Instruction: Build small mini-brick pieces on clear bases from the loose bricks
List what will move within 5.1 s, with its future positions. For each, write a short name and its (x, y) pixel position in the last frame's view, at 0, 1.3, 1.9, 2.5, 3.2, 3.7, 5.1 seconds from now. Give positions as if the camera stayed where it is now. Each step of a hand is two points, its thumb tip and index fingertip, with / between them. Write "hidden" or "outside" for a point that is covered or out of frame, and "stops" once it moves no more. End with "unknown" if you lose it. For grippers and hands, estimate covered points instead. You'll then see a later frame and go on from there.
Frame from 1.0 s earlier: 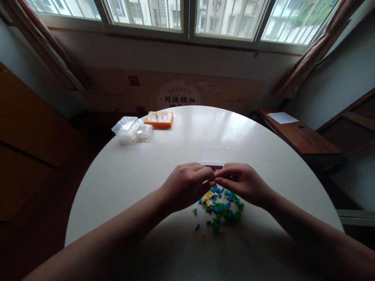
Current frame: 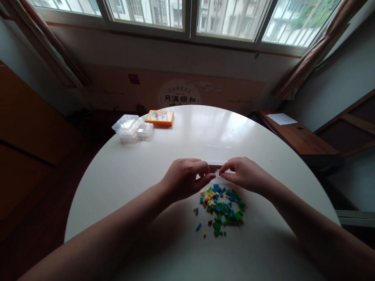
left hand: (214, 176)/(204, 178) (204, 177)/(204, 174) (204, 177)/(205, 172) (204, 176)/(205, 173) (204, 177)/(204, 174) (204, 177)/(207, 168) (199, 202)/(205, 209)
right hand: (222, 174)/(219, 177) (225, 172)/(218, 173) (225, 172)/(218, 172) (224, 171)/(217, 172) (224, 172)/(217, 174) (223, 173)/(216, 174) (232, 217)/(222, 223)

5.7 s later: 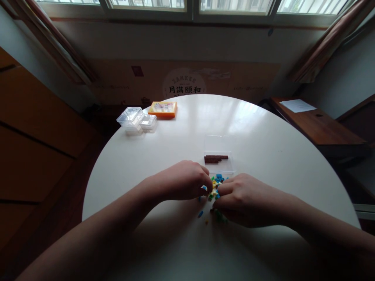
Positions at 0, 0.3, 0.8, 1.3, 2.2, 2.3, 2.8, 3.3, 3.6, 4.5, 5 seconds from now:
small brown brick: hidden hidden hidden hidden (210, 194) (215, 182) (221, 165) (220, 165) (219, 165) (218, 161) (218, 161)
left hand: (205, 193)/(211, 198) (205, 192)/(208, 198) (205, 191)/(207, 195) (195, 172)/(198, 172) (195, 174)/(199, 177) (195, 174)/(199, 177) (195, 174)/(198, 177) (205, 168)/(208, 168) (201, 162)/(205, 164) stops
right hand: (223, 210)/(226, 214) (216, 206)/(216, 210) (216, 204)/(219, 210) (218, 206)/(220, 213) (214, 195)/(212, 196) (219, 183)/(216, 183) (224, 165)/(221, 167) (227, 161)/(222, 161) (230, 168)/(220, 168) (227, 166)/(218, 165) (228, 165)/(219, 163)

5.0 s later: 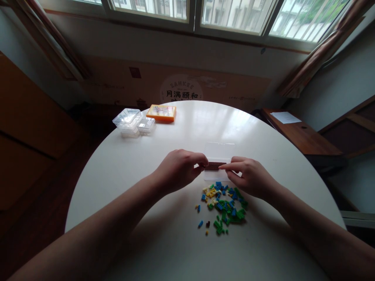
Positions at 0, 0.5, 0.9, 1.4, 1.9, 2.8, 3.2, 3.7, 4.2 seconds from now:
small brown brick: hidden (212, 171) (219, 176) (225, 166) (221, 172) (222, 171) (221, 172) (219, 169) (219, 168)
left hand: (202, 167)/(206, 169) (209, 173)/(213, 169) (220, 179)/(214, 177) (212, 173)/(206, 173) (210, 166)/(203, 167) (207, 166)/(203, 167) stops
right hand: (228, 172)/(219, 171) (230, 172)/(221, 170) (225, 180)/(219, 174) (229, 169)/(226, 170) (226, 172)/(221, 175) (227, 174)/(220, 175) (231, 174)/(220, 174) (230, 174)/(219, 173) (228, 173)/(218, 171)

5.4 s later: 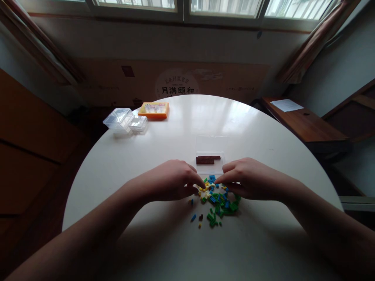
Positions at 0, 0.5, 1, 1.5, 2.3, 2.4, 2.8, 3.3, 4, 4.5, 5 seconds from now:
small dark brown brick: (201, 218) (200, 218) (198, 200) (197, 185) (194, 182) (193, 181) hidden hidden hidden hidden hidden
small brown brick: hidden hidden hidden hidden hidden hidden hidden (211, 192) (215, 162) stops
left hand: (195, 189)/(207, 194) (195, 215)/(206, 224) (198, 210)/(197, 218) (192, 187)/(199, 193) (189, 184)/(195, 188) (187, 183)/(193, 186) (185, 182)/(191, 185) (181, 179)/(188, 181) stops
right hand: (226, 186)/(219, 191) (232, 188)/(217, 195) (230, 184)/(216, 188) (230, 190)/(215, 196) (226, 202)/(211, 204) (223, 206)/(216, 208) (220, 203)/(225, 207) (217, 194)/(219, 198) (216, 162)/(218, 164) (220, 164)/(216, 166) (220, 164)/(216, 166)

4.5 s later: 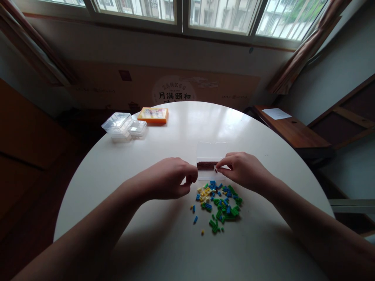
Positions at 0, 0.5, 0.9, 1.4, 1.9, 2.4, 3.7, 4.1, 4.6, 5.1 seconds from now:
small dark brown brick: hidden hidden hidden hidden hidden hidden (210, 178) (211, 175) (216, 165) (215, 168)
left hand: (185, 184)/(191, 187) (185, 184)/(191, 186) (185, 184)/(191, 187) (185, 185)/(191, 187) (185, 185)/(191, 188) (185, 185)/(191, 187) (205, 180)/(214, 164) (205, 176)/(211, 160) (196, 167)/(196, 159) (194, 165)/(195, 156)
right hand: (221, 170)/(217, 172) (221, 170)/(217, 172) (221, 169)/(218, 173) (223, 169)/(219, 171) (218, 167)/(217, 169) (218, 165)/(216, 167) (214, 182)/(212, 180) (217, 176)/(213, 175) (220, 166)/(217, 167) (219, 168)/(216, 170)

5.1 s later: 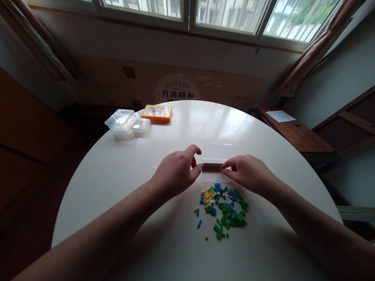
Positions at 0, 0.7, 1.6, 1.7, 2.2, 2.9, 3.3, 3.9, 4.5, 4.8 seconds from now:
left hand: (200, 166)/(200, 157) (199, 165)/(200, 156) (204, 172)/(197, 176) (204, 172)/(197, 177) (201, 187)/(192, 191) (200, 191)/(190, 192) stops
right hand: (224, 170)/(221, 171) (223, 170)/(222, 172) (226, 168)/(222, 169) (228, 167)/(222, 167) (230, 191)/(224, 194) (225, 195)/(225, 198) (228, 195)/(230, 198) (232, 193)/(227, 198) (231, 195)/(229, 198) (228, 197)/(226, 199)

